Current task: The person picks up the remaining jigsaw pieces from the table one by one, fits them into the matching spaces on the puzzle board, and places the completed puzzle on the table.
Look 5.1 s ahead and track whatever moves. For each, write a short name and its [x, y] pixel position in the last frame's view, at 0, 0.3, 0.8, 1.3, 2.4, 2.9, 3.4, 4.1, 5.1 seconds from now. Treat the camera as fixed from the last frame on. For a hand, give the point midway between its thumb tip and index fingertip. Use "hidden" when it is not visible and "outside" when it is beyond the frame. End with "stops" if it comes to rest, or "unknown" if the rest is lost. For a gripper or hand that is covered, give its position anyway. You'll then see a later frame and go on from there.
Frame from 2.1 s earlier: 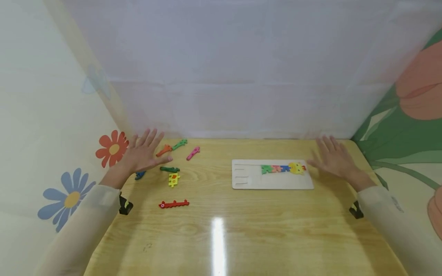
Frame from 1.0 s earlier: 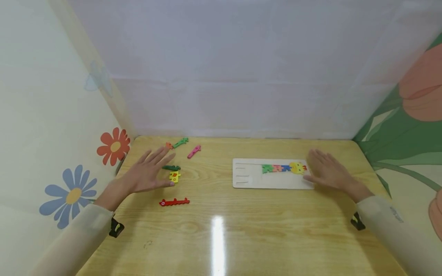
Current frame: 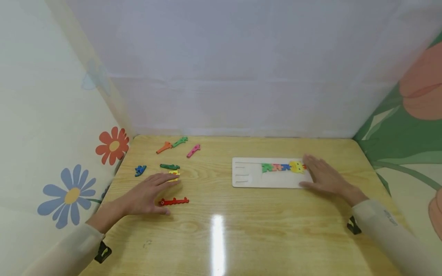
long red puzzle piece: [174, 202] [174, 202] [174, 202] [174, 202] [174, 202] [180, 200] [187, 194] [197, 186] [213, 176]
left hand: [168, 197] [167, 204] [168, 206] [169, 204] [170, 203] [175, 201] [182, 196] [191, 189] [208, 178]

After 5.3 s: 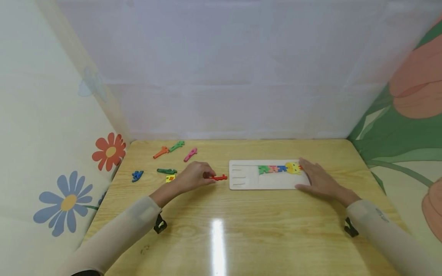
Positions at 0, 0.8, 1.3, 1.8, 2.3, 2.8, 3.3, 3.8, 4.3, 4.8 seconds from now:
long red puzzle piece: [213, 178] [226, 174] [232, 170] [240, 169] [248, 170] [254, 170] [260, 171] [265, 171] [269, 171] [272, 171]
left hand: [208, 180] [220, 176] [227, 172] [234, 172] [242, 172] [249, 172] [255, 173] [259, 174] [263, 173] [267, 173]

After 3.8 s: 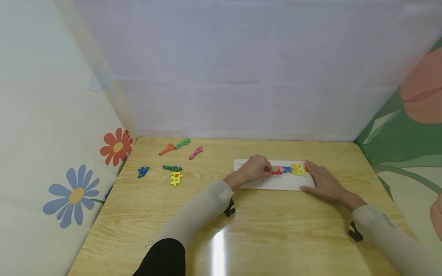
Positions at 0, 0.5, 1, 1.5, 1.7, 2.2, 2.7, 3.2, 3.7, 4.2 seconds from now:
long red puzzle piece: [270, 172] [274, 172] [277, 172] stops
left hand: [264, 174] [268, 173] [271, 174] stops

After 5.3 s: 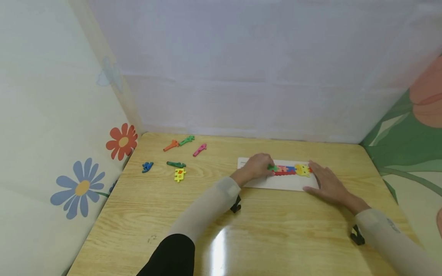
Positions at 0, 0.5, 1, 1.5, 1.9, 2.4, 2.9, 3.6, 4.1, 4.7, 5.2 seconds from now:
left hand: [267, 170] [267, 170] [259, 165] [241, 160] [223, 159] [203, 160] [187, 159] [174, 169] [172, 174] stops

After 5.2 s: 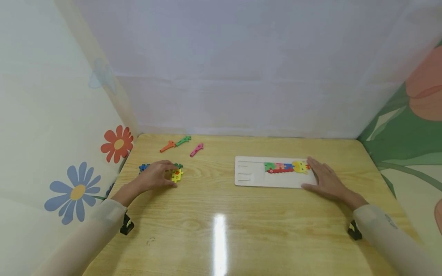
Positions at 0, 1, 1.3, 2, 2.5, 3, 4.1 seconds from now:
yellow puzzle piece with red spots: [177, 175] [178, 175] [178, 175] [181, 174] [186, 173] [193, 170] [208, 164]
left hand: [171, 178] [171, 178] [171, 178] [175, 176] [179, 176] [186, 172] [201, 167]

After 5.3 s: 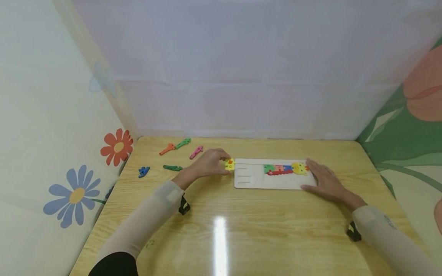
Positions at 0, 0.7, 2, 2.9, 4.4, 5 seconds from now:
yellow puzzle piece with red spots: [230, 164] [237, 165] [254, 166] [261, 168] stops
left hand: [223, 167] [230, 168] [248, 168] [254, 170] stops

